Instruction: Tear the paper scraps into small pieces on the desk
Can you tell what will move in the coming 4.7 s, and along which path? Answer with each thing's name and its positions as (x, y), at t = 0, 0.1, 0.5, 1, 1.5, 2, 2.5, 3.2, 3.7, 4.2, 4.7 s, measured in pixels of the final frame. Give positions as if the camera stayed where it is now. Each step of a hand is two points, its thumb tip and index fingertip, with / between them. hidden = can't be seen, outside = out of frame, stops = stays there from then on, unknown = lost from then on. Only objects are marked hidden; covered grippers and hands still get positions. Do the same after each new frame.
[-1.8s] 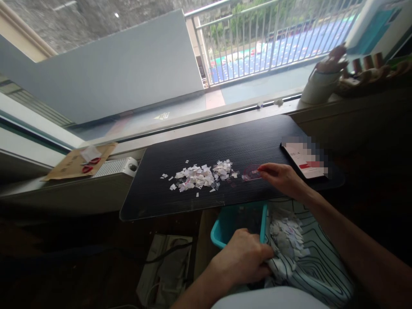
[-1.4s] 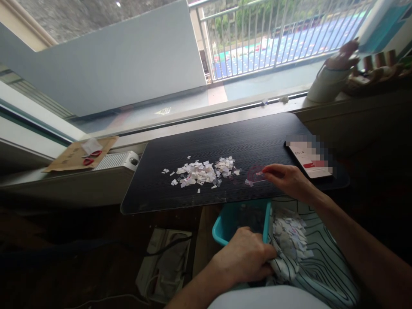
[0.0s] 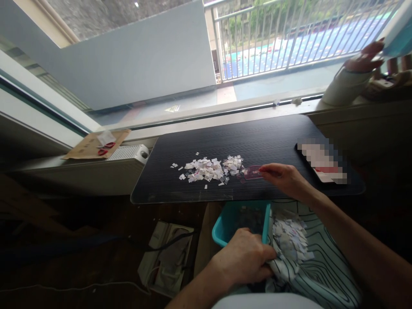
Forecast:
pink transparent protractor: (253, 173) (249, 175) (245, 176) (246, 178) (253, 185) (249, 185) (258, 161) (257, 166) (259, 164) (264, 163) (267, 172)
teal plastic bin: (242, 225) (240, 226) (237, 226) (235, 225) (236, 225) (234, 225) (218, 228) (211, 229) stops
striped cloth-lined container: (305, 246) (302, 246) (297, 245) (295, 244) (297, 245) (295, 245) (274, 237) (264, 236) stops
small white paper scrap: hidden hidden hidden hidden hidden (245, 172) (245, 172) (244, 175) (252, 172) (254, 177) (254, 177)
left hand: (272, 273)/(265, 264) (269, 271)/(262, 264) (266, 270)/(259, 263) (266, 269)/(258, 261) (266, 268)/(259, 261) (265, 268)/(258, 262) (246, 260)/(242, 260) (239, 258)/(237, 258) stops
right hand: (264, 175)/(260, 173) (260, 175)/(256, 174) (255, 173)/(252, 173) (256, 178)/(252, 177) (261, 183)/(257, 183) (258, 185)/(254, 184) (266, 164)/(264, 161) (266, 166)/(263, 164) (268, 166)/(266, 164) (272, 165)/(270, 163) (277, 171)/(274, 170)

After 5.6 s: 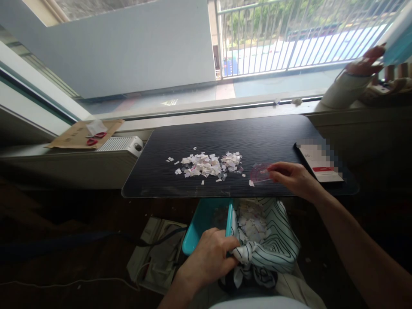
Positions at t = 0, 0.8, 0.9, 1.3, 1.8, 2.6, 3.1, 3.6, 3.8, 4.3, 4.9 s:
pink transparent protractor: (261, 173) (263, 180) (265, 185) (253, 171) (258, 182) (259, 169) (254, 166) (256, 166) (255, 179) (251, 166) (251, 170)
teal plastic bin: (209, 226) (209, 226) (209, 226) (207, 226) (208, 225) (210, 225) (226, 223) (241, 222) stops
striped cloth-lined container: (263, 234) (263, 234) (263, 234) (261, 233) (262, 232) (265, 234) (285, 242) (303, 245) stops
left hand: (235, 256)/(234, 257) (235, 256)/(234, 257) (235, 255)/(234, 257) (235, 255)/(233, 256) (235, 254)/(233, 255) (238, 256)/(235, 257) (254, 270)/(248, 265) (270, 277)/(262, 266) (272, 275)/(264, 265) stops
right hand: (271, 174)/(268, 174) (274, 178)/(270, 178) (273, 181)/(269, 182) (261, 171)/(259, 171) (268, 180)/(264, 179) (270, 171)/(267, 168) (263, 168)/(260, 165) (265, 169)/(263, 167) (264, 178)/(261, 176) (260, 167)/(257, 165) (262, 171)/(259, 170)

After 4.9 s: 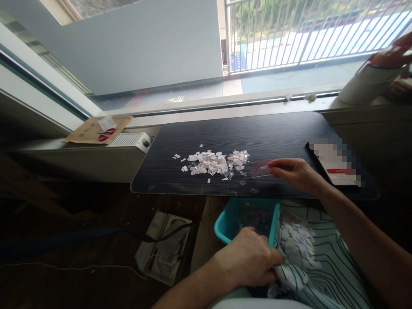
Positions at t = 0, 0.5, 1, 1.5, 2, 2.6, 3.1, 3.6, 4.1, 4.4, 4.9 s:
pink transparent protractor: (260, 169) (260, 185) (253, 172) (252, 173) (257, 182) (254, 174) (251, 172) (241, 174) (239, 171) (251, 173) (251, 173)
teal plastic bin: (248, 222) (246, 222) (242, 222) (241, 222) (241, 223) (239, 223) (223, 222) (209, 226) (216, 227) (223, 224) (228, 219)
striped cloth-lined container: (314, 250) (312, 250) (307, 247) (306, 247) (306, 248) (303, 247) (280, 240) (262, 243) (272, 251) (282, 251) (286, 245)
left hand: (278, 277)/(269, 267) (276, 276)/(268, 266) (273, 274)/(265, 265) (271, 273)/(264, 263) (271, 273)/(264, 264) (269, 272)/(262, 263) (252, 263)/(245, 259) (236, 264)/(232, 259) (245, 271)/(240, 264) (251, 272)/(246, 264) (253, 265)/(247, 257)
right hand: (271, 171)/(268, 169) (270, 183)/(266, 183) (262, 172)/(259, 170) (263, 172)/(259, 172) (266, 180)/(262, 180) (265, 175)/(261, 173) (259, 174)/(257, 171) (251, 176)/(248, 173) (251, 174)/(247, 174) (261, 176)/(257, 175) (261, 175)/(257, 174)

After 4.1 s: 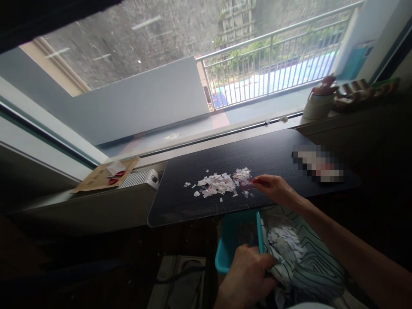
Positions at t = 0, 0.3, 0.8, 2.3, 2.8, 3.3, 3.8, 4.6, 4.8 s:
pink transparent protractor: (247, 184) (257, 183) (257, 184) (258, 190) (258, 196) (257, 190) (255, 193) (255, 192) (256, 190)
teal plastic bin: (239, 242) (245, 237) (248, 231) stops
striped cloth-lined container: (296, 251) (305, 249) (306, 243) stops
left hand: (278, 279)/(272, 275) (283, 279)/(276, 272) (283, 271)/(275, 264) (281, 265)/(274, 260) stops
right hand: (257, 184)/(254, 185) (266, 184)/(262, 184) (266, 183)/(262, 184) (266, 190)/(262, 191) (266, 192)/(263, 196) (264, 190)/(260, 192) (264, 192)/(260, 194) (265, 188)/(261, 190) (265, 188)/(260, 189)

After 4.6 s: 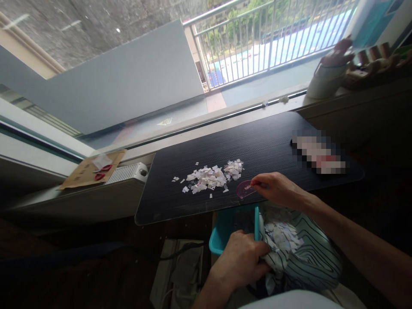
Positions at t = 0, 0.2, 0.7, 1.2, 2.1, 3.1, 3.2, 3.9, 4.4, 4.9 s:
pink transparent protractor: (245, 190) (246, 188) (246, 190) (243, 193) (231, 164) (254, 168) (252, 172) (255, 176) (261, 185) (261, 177)
teal plastic bin: (234, 231) (234, 232) (235, 232) (237, 230) (218, 238) (219, 237) (220, 237) (221, 235) (220, 240) (224, 245)
striped cloth-lined container: (293, 242) (293, 243) (294, 242) (297, 242) (269, 238) (273, 237) (274, 237) (275, 236) (275, 238) (285, 245)
small white paper scrap: hidden hidden hidden hidden hidden (247, 182) (247, 182) (250, 185) (257, 199) hidden
left hand: (268, 267)/(261, 261) (268, 267)/(262, 261) (269, 268)/(262, 264) (271, 268)/(264, 261) (249, 263)/(246, 263) (250, 260)/(248, 259) (251, 261)/(249, 261) (251, 258)/(251, 257) (251, 265)/(252, 263) (261, 284)/(259, 281)
right hand: (255, 186)/(251, 188) (256, 186)/(251, 187) (256, 186)/(252, 187) (253, 191)/(249, 192) (240, 165)/(237, 165) (262, 170)/(258, 166) (263, 171)/(257, 169) (266, 176)/(261, 173) (272, 185)/(266, 183) (272, 180)/(268, 175)

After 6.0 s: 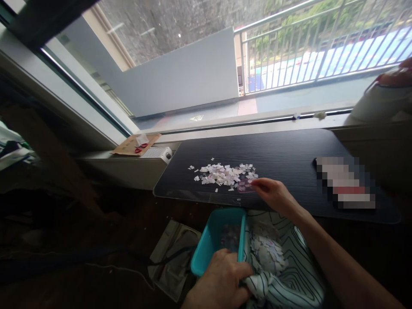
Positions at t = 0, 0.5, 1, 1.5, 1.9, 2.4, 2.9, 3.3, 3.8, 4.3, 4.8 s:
pink transparent protractor: (244, 185) (256, 171) (251, 178) (264, 173) (262, 181) (267, 179) (255, 182) (260, 182) (267, 181) (260, 184) (259, 183)
striped cloth-lined container: (281, 257) (270, 255) (272, 258) (275, 260) (275, 261) stops
left hand: (249, 291)/(246, 287) (238, 285)/(235, 277) (238, 288)/(235, 279) (243, 287)/(240, 283) stops
right hand: (257, 188)/(251, 186) (263, 174)/(263, 172) (260, 179)/(259, 177) (271, 177)/(270, 173) (271, 183)/(268, 181) (274, 182)/(272, 180) (266, 184)/(263, 180) (270, 184)/(267, 181) (275, 184)/(273, 181) (270, 185)/(267, 182) (269, 185)/(266, 183)

